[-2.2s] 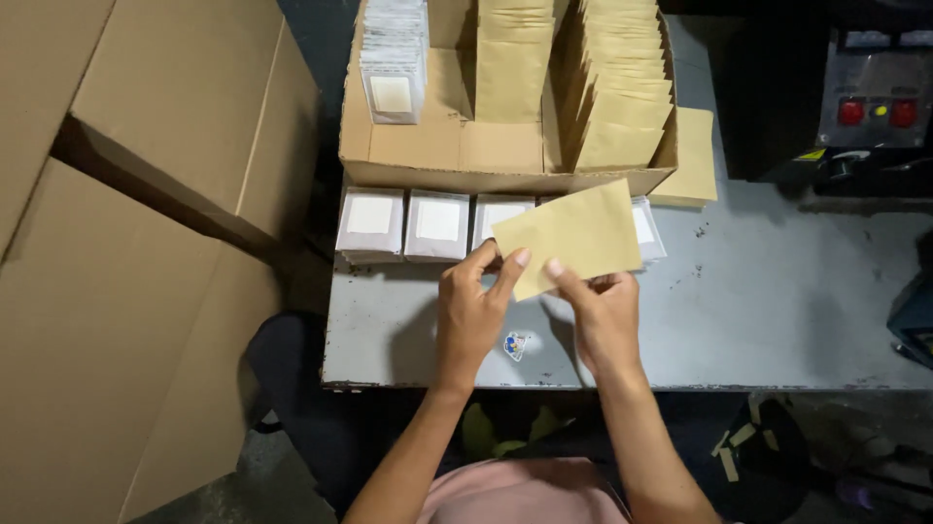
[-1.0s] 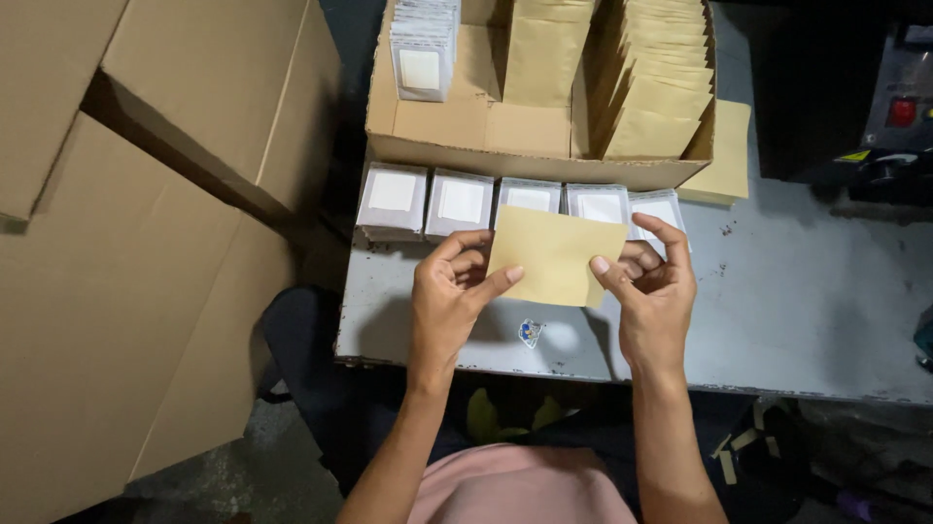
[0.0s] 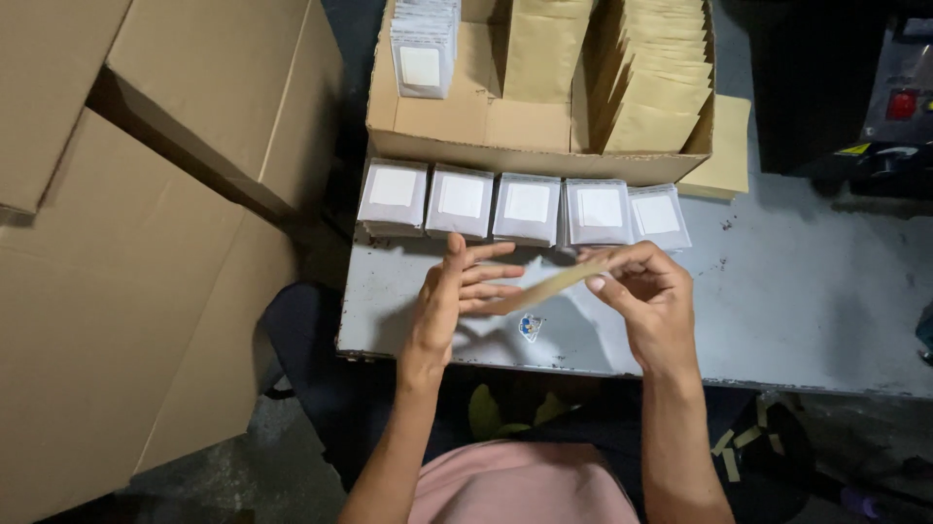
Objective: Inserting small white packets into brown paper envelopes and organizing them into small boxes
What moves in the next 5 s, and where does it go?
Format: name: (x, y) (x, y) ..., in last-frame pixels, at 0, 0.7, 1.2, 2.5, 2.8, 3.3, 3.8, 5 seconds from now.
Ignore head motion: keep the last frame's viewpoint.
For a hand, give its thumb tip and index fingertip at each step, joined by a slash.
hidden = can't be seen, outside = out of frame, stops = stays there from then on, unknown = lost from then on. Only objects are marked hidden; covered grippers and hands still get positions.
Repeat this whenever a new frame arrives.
brown paper envelope: (551, 287) (529, 250) (538, 251) (552, 259) (550, 257) (553, 265) (550, 277) (506, 265)
left hand: (451, 235)/(510, 250) (480, 257)/(480, 261) (495, 256)/(489, 262) (498, 265)/(498, 262) (493, 260)/(495, 264) (488, 258)/(496, 264) (487, 249)/(495, 251) (483, 303)/(458, 189)
right hand: (585, 280)/(603, 271) (588, 269)/(616, 232) (598, 258)/(627, 228) (593, 265)/(608, 265) (587, 274)/(592, 255) (598, 284)/(590, 262) (617, 279)/(594, 272) (539, 328)/(534, 295)

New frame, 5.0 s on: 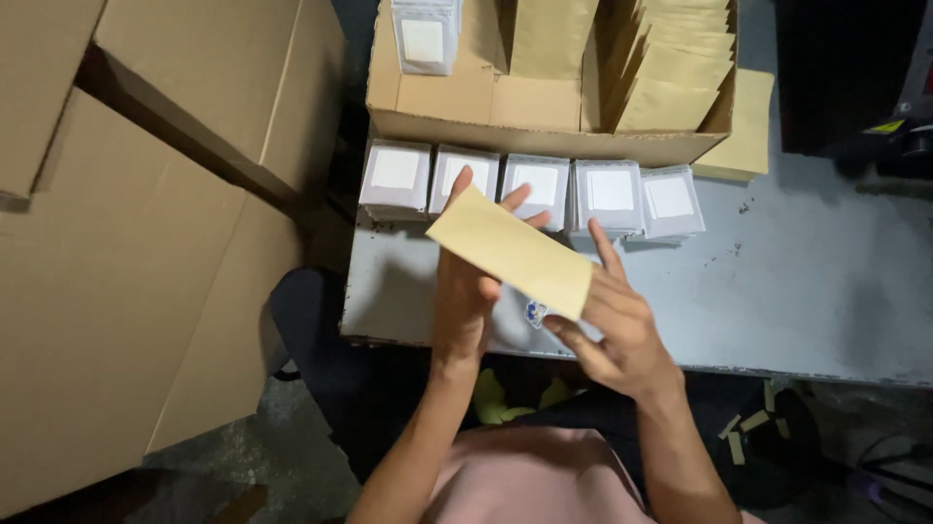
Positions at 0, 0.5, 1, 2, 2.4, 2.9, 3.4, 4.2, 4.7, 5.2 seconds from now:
brown paper envelope: (512, 252) (506, 241) (472, 210) (486, 206) (502, 219) (503, 221) (496, 219) (512, 226) (514, 221) (580, 204)
small white packet: (671, 198) (671, 198) (672, 198) (694, 203) (631, 232) (602, 246) (592, 245) (582, 244) hidden hidden
left hand: (486, 294)/(461, 172) (529, 276)/(458, 164) (492, 229)/(423, 158) (489, 210)/(441, 163) (499, 198)/(442, 187) (507, 203)/(447, 190) (509, 203)/(432, 185) (526, 212)/(451, 196) (488, 205)/(477, 196) (518, 207)/(495, 168)
right hand: (546, 317)/(541, 283) (529, 317)/(527, 280) (681, 218)/(719, 192) (713, 233)/(735, 211) (635, 245)/(669, 218) (581, 250)/(608, 247) (581, 248)/(600, 246) (578, 245)/(600, 225) (571, 251)/(631, 209) (627, 195)/(639, 187)

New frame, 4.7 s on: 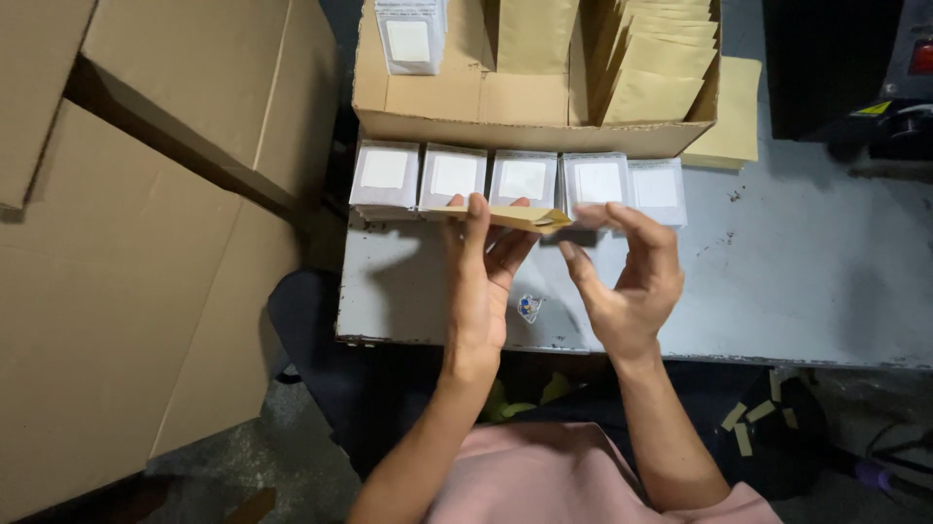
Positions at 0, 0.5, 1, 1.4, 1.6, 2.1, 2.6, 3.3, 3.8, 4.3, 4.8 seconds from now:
brown paper envelope: (500, 217) (565, 198) (520, 189) (550, 162) (567, 48) (539, 34) (539, 37) (541, 32) (544, 24) stops
brown paper envelope: (736, 111) (736, 111) (736, 111) (736, 111) (736, 111) (736, 111) (736, 111) (736, 111) (736, 111) (739, 104) (843, 53)
left hand: (472, 202)/(465, 194) (497, 202)/(480, 165) (480, 176)/(484, 174) (509, 146)/(502, 139) (517, 42)/(515, 17) (496, 23)/(502, 0) (493, 35)/(504, 7) (508, 29)/outside (507, 90)/(498, 57) (517, 162)/(519, 142) (535, 177)/(536, 155)
right hand: (556, 245)/(613, 201) (611, 188)/(623, 180) (535, 245)/(538, 216) (580, 160)/(594, 155) (600, 38)/(657, 48) (593, 12)/outside (604, 7)/outside outside (751, 93)/(767, 80) (722, 147)/(770, 124) (783, 105)/(820, 99)

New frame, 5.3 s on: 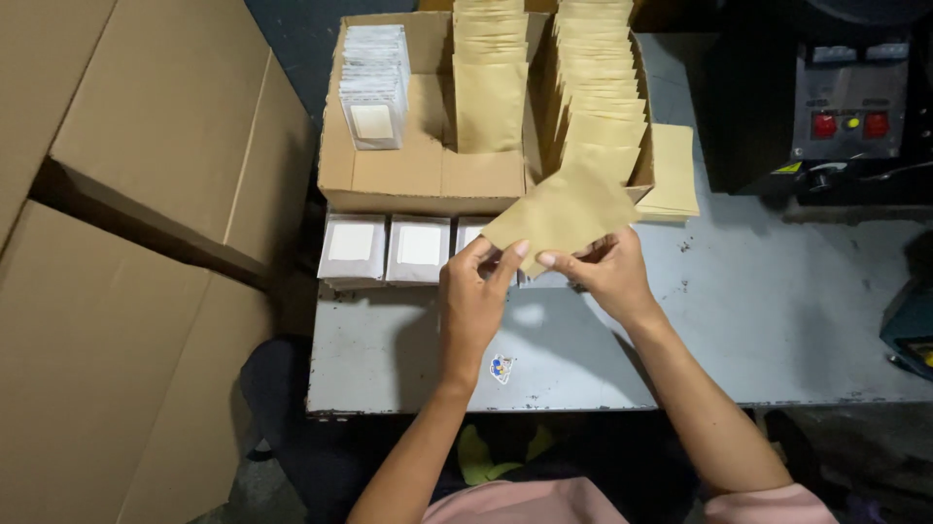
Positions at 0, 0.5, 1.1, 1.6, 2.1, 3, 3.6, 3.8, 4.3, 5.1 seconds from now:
brown paper envelope: (561, 218) (555, 251) (527, 237) (537, 265) (540, 267) (511, 243) (515, 240) (516, 243) (517, 238) (525, 241)
left hand: (524, 245)/(520, 251) (456, 229)/(478, 214) (495, 257)/(486, 252) (511, 272)/(500, 255) (508, 285)/(502, 281) (461, 255)/(454, 256) (466, 251)/(460, 255) (462, 247)/(460, 254) (462, 248)/(463, 255) (470, 254)/(463, 237)
right hand: (549, 268)/(572, 247) (579, 240)/(592, 232) (573, 244)/(604, 182) (567, 261)/(572, 229) (570, 248)/(596, 171) (566, 243)/(585, 199) (564, 246)/(577, 222) (562, 243)/(569, 238) (573, 242)/(576, 222) (576, 268)/(558, 227)

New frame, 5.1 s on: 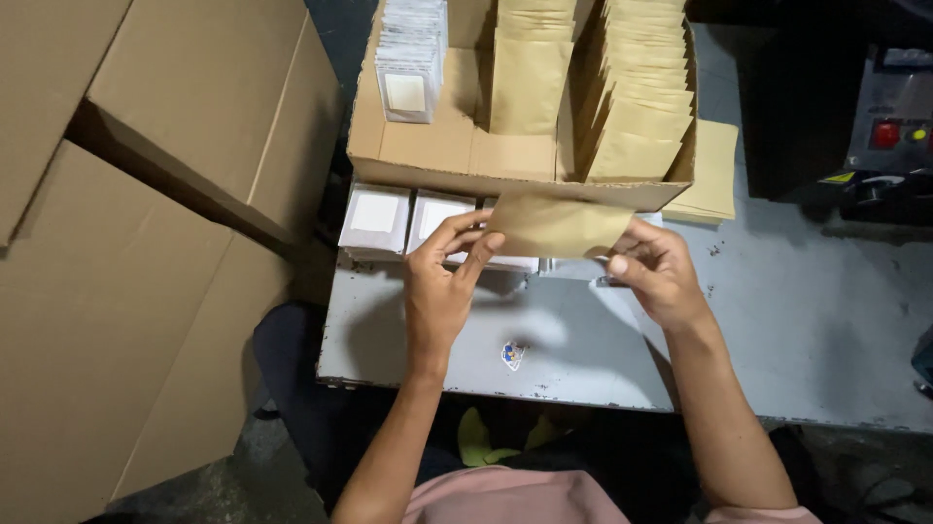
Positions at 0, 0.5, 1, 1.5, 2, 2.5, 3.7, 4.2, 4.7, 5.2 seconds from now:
brown paper envelope: (558, 227) (544, 247) (549, 231) (494, 259) (426, 258) (403, 240) (414, 254) (431, 255) (425, 265) (431, 264)
small white packet: hidden hidden hidden (623, 253) (623, 253) (632, 248) (644, 265) (539, 278) (512, 279) hidden
left hand: (500, 235)/(494, 217) (486, 234)/(486, 235) (492, 246)/(484, 230) (518, 288)/(439, 194) (418, 262)/(379, 201) (381, 241)/(358, 200) (391, 256)/(356, 224) (406, 250)/(392, 236) (419, 253)/(363, 235) (425, 253)/(381, 247)
right hand: (606, 261)/(591, 216) (603, 294)/(572, 232) (639, 292)/(586, 214) (506, 382)/(528, 273) (597, 283)/(608, 262) (642, 261)/(671, 264) (670, 278)/(708, 267) (537, 281)/(587, 242) (515, 280)/(535, 253) (503, 280)/(520, 252)

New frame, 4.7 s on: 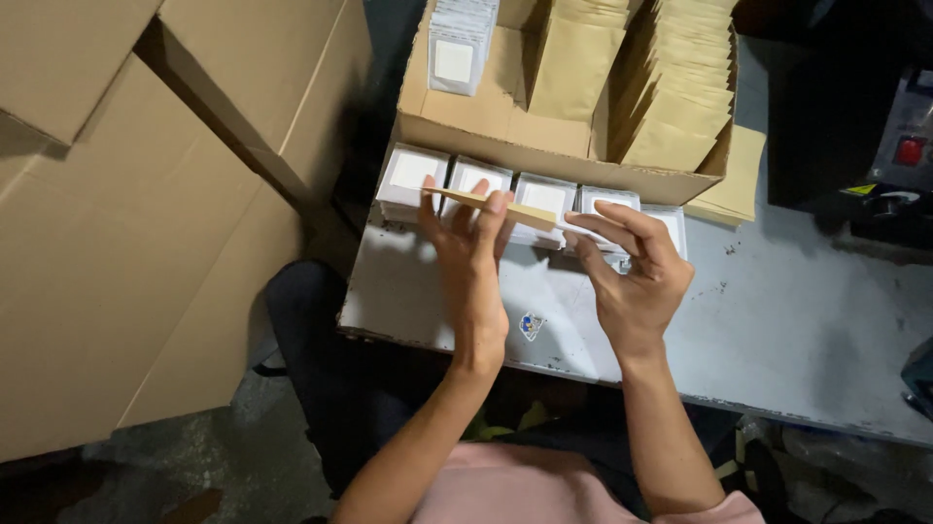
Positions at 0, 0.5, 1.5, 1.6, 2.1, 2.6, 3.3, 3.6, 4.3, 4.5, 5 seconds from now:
brown paper envelope: (493, 207) (495, 208) (582, 215) (565, 236) (542, 214) (624, 109) (581, 78) (581, 76) (595, 59) stops
left hand: (499, 188)/(425, 179) (502, 190)/(437, 195) (544, 210)/(524, 172) (545, 212)/(541, 200) (502, 182)/(506, 188) (582, 84)/(581, 65) (544, 70)/(555, 42) (544, 75)/(549, 39) (543, 85)/(542, 44) (529, 111)/(530, 85) (536, 180)/(542, 169)
right hand: (571, 235)/(598, 207) (559, 234)/(584, 205) (616, 213)/(628, 201) (599, 223)/(609, 209) (550, 263)/(557, 234) (657, 95)/(681, 110) (640, 74)/(629, 40) (631, 77)/(634, 30) (793, 75)/(821, 51) (791, 150)/(807, 140) (729, 193)/(767, 193)

